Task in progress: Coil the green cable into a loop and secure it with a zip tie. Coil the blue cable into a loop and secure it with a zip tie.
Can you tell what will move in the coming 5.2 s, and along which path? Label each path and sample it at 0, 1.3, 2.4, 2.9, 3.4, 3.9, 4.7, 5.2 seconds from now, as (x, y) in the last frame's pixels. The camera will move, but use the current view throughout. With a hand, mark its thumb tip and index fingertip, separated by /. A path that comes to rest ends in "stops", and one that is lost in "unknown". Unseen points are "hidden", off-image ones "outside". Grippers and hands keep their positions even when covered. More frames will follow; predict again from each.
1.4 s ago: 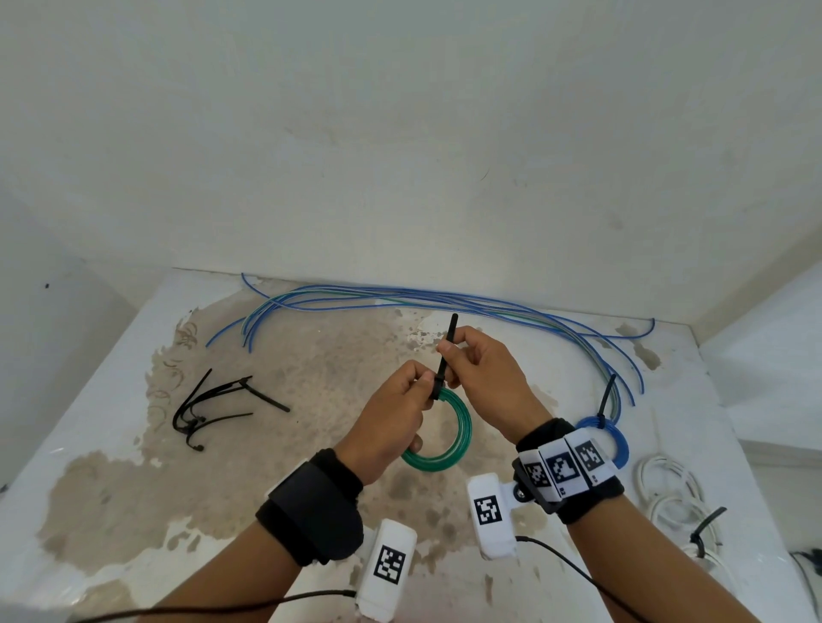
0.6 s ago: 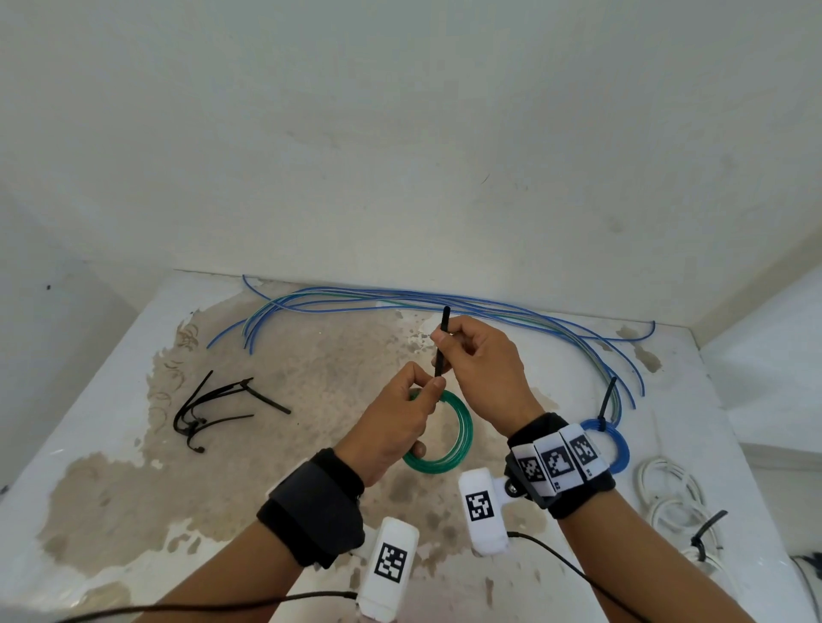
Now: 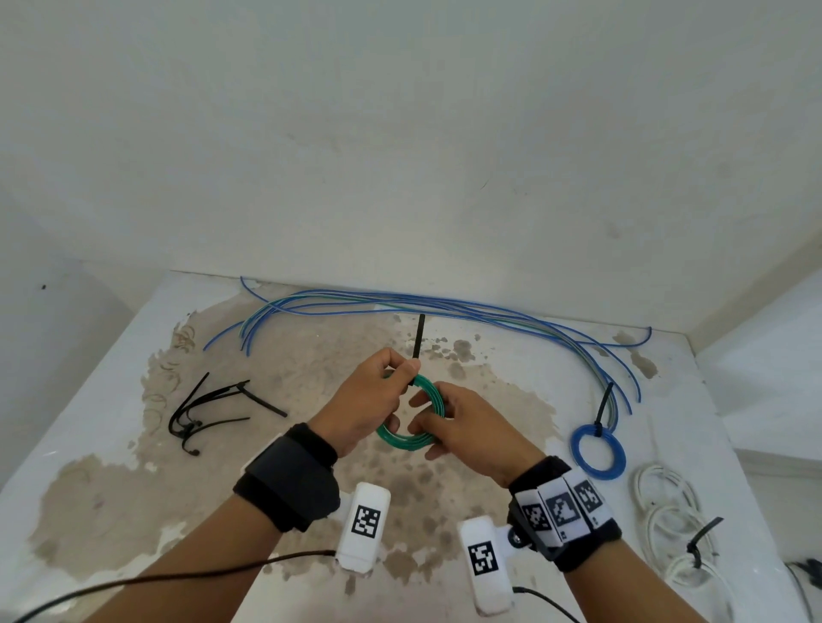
green cable coil: (411, 414) (426, 425) (360, 412) (353, 424) (480, 513) (600, 475) stops
black zip tie: (419, 340) (441, 341) (374, 361) (361, 377) (490, 464) (603, 433) stops
left hand: (417, 359)/(410, 379) (435, 365)/(424, 387) (334, 400)/(353, 404) (325, 420)/(342, 422) (433, 477)/(425, 463) (445, 514)/(440, 463) (443, 515)/(438, 464) (443, 508)/(439, 466)
right hand: (420, 413)/(412, 404) (431, 347)/(424, 356) (385, 406)/(368, 406) (383, 452)/(361, 434) (492, 510)/(475, 506) (584, 492)/(589, 487) (596, 511)/(589, 502) (583, 507)/(590, 491)

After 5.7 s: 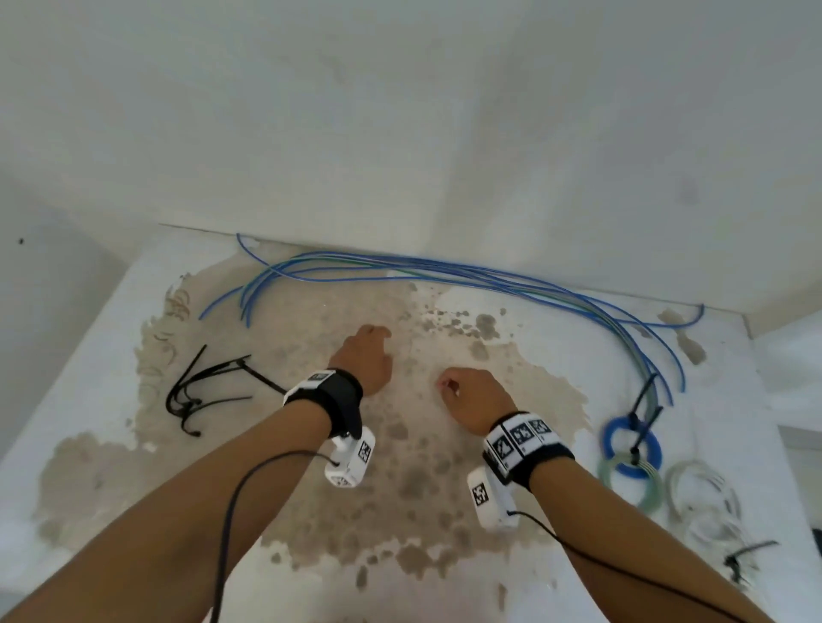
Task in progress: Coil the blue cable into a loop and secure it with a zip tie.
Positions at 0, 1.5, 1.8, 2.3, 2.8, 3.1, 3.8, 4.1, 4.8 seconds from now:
blue cable: (443, 279) (412, 242) (457, 228) (440, 305) (461, 360) (471, 384) (434, 375) (356, 418) (336, 346)
left hand: (385, 348)/(384, 328) (372, 259)/(384, 254) (446, 287)/(464, 277) (483, 302)/(486, 338) (498, 340)/(504, 367) (505, 376)/(509, 400) (473, 390)/(455, 421) (380, 342)/(371, 363) (307, 380)/(280, 362)
right hand: (441, 379)/(433, 385) (428, 253)/(424, 251) (468, 259)/(456, 260) (518, 320)/(501, 336) (491, 390)/(476, 384) (495, 432)/(476, 427) (502, 388)/(495, 369) (481, 379)/(493, 350) (275, 447)/(293, 476)

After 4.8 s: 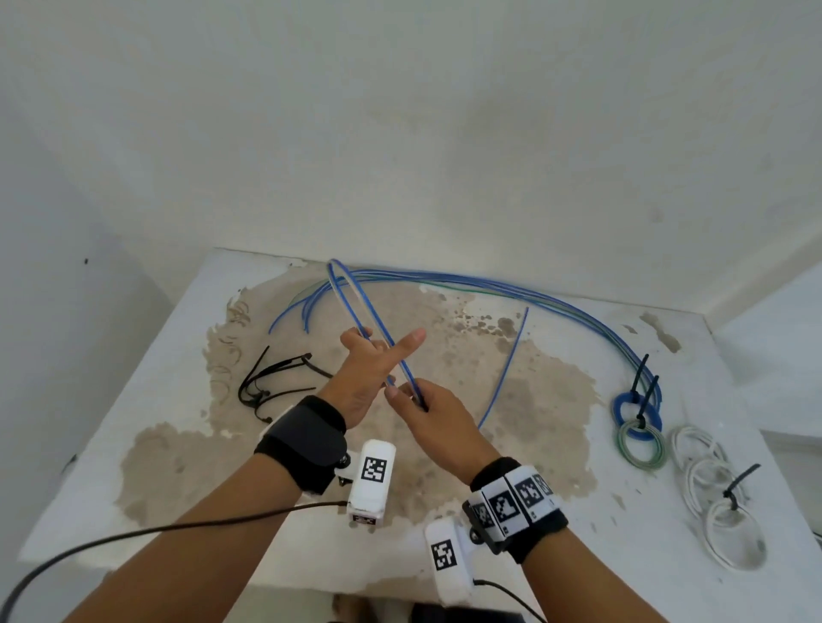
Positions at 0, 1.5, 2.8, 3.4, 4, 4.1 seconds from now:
blue cable: (389, 340) (470, 360) (431, 395) (430, 401) (448, 371) (457, 374)
left hand: (419, 330)/(379, 330) (455, 380)/(453, 384) (412, 354)/(432, 362) (411, 346)/(425, 366) (403, 347)/(417, 360) (412, 351)/(426, 363)
right hand: (393, 385)/(404, 411) (461, 364)/(446, 379) (458, 358)/(439, 354) (457, 360)/(443, 354) (496, 384)/(481, 381) (502, 381)/(482, 379)

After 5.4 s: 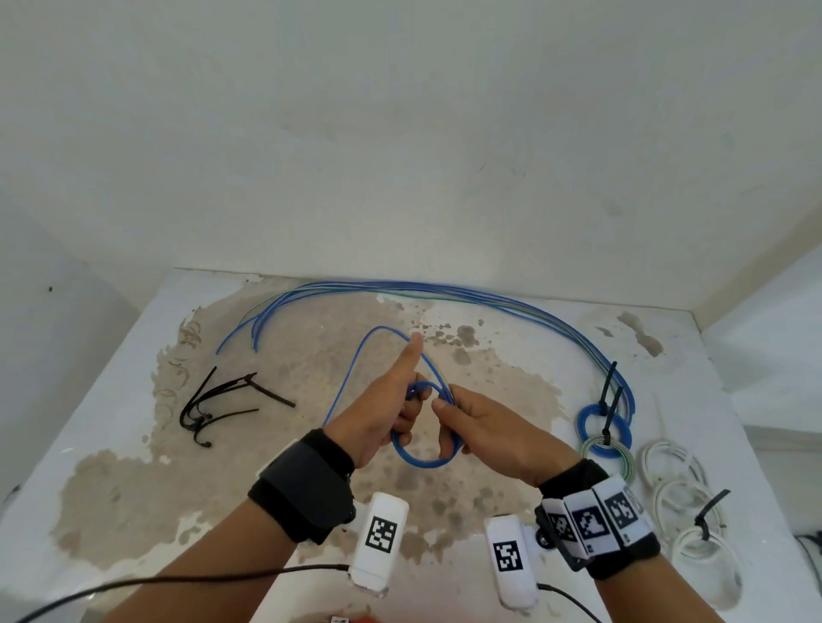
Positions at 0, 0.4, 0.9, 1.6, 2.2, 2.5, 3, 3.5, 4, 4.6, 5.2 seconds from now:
blue cable: (425, 417) (439, 403) (463, 383) (439, 355) (380, 287) (387, 307) (414, 345) (415, 345) (374, 317) (401, 360) (420, 409)
left hand: (427, 339)/(422, 398) (429, 362)/(429, 390) (428, 335)/(421, 368) (425, 326)/(438, 327) (353, 288)/(367, 286) (359, 308)/(372, 304) (381, 335)/(396, 335) (381, 333)/(397, 332) (345, 316)/(361, 316) (371, 349)/(389, 350) (406, 382)/(419, 393)
right hand: (433, 399)/(434, 423) (434, 376)/(447, 402) (455, 351)/(473, 374) (438, 302)/(439, 328) (409, 365)/(401, 408) (462, 321)/(443, 328) (440, 331)/(431, 343) (452, 328)/(434, 342) (464, 334)/(454, 357) (484, 314)/(452, 321) (431, 345)/(396, 352)

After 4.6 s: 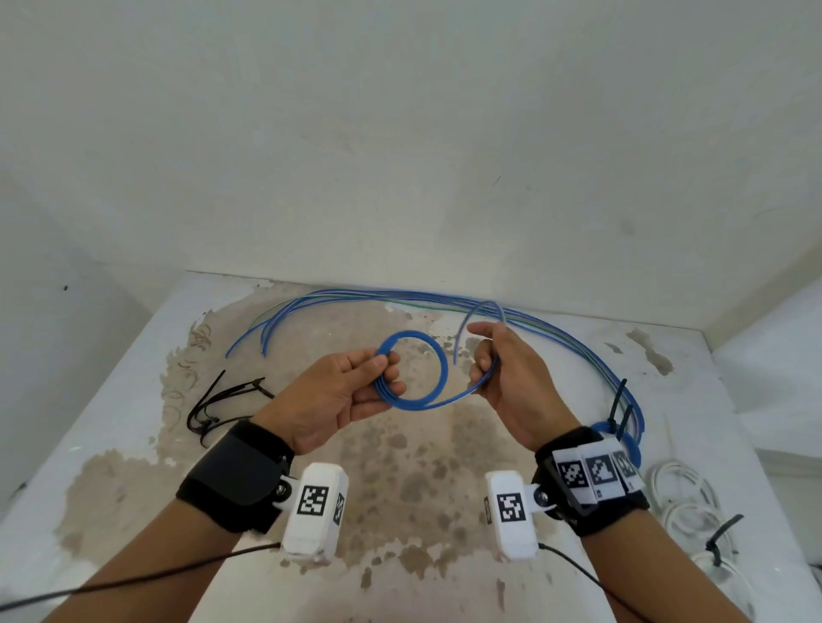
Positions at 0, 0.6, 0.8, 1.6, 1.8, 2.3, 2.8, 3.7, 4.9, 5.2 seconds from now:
blue cable: (414, 370) (432, 420) (426, 419) (441, 415) (441, 406) (438, 415) (390, 367) (351, 326) (398, 384) (380, 413)
left hand: (384, 358)/(401, 359) (419, 393)/(431, 404) (421, 394)/(429, 409) (420, 356)/(425, 348) (422, 376)/(434, 379) (429, 397)/(434, 403) (367, 359)/(379, 366) (335, 330)/(344, 333) (374, 381)/(386, 389) (360, 401)/(367, 410)
right hand: (498, 327)/(465, 332) (444, 356)/(409, 362) (437, 370)/(420, 390) (439, 373)/(447, 400) (441, 363)/(445, 392) (430, 369)/(437, 396) (444, 358)/(447, 363) (450, 361)/(425, 373) (450, 335)/(435, 320) (403, 367)/(383, 349)

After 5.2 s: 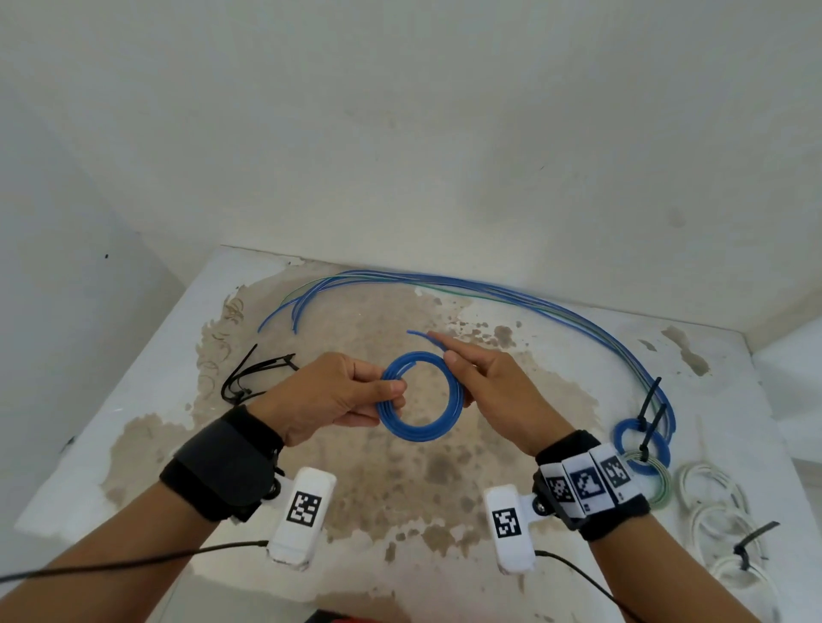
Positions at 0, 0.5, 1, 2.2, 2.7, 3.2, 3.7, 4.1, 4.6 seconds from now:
blue cable: (420, 396) (370, 420) (361, 432) (407, 429) (424, 435) (384, 429) (249, 423) (218, 407) (289, 383)
left hand: (402, 383)/(407, 393) (361, 395)/(364, 412) (365, 379)/(357, 409) (407, 369)/(403, 406) (411, 380)/(414, 414) (363, 381)/(367, 412) (237, 385)/(237, 409) (210, 371)/(213, 388) (280, 346)/(290, 359)
right hand: (445, 352)/(424, 333) (393, 390)/(376, 373) (388, 409)/(374, 390) (427, 406)/(413, 385) (431, 418)/(425, 385) (371, 460)/(378, 394) (310, 386)/(313, 381) (320, 385)/(321, 383) (341, 372)/(331, 368)

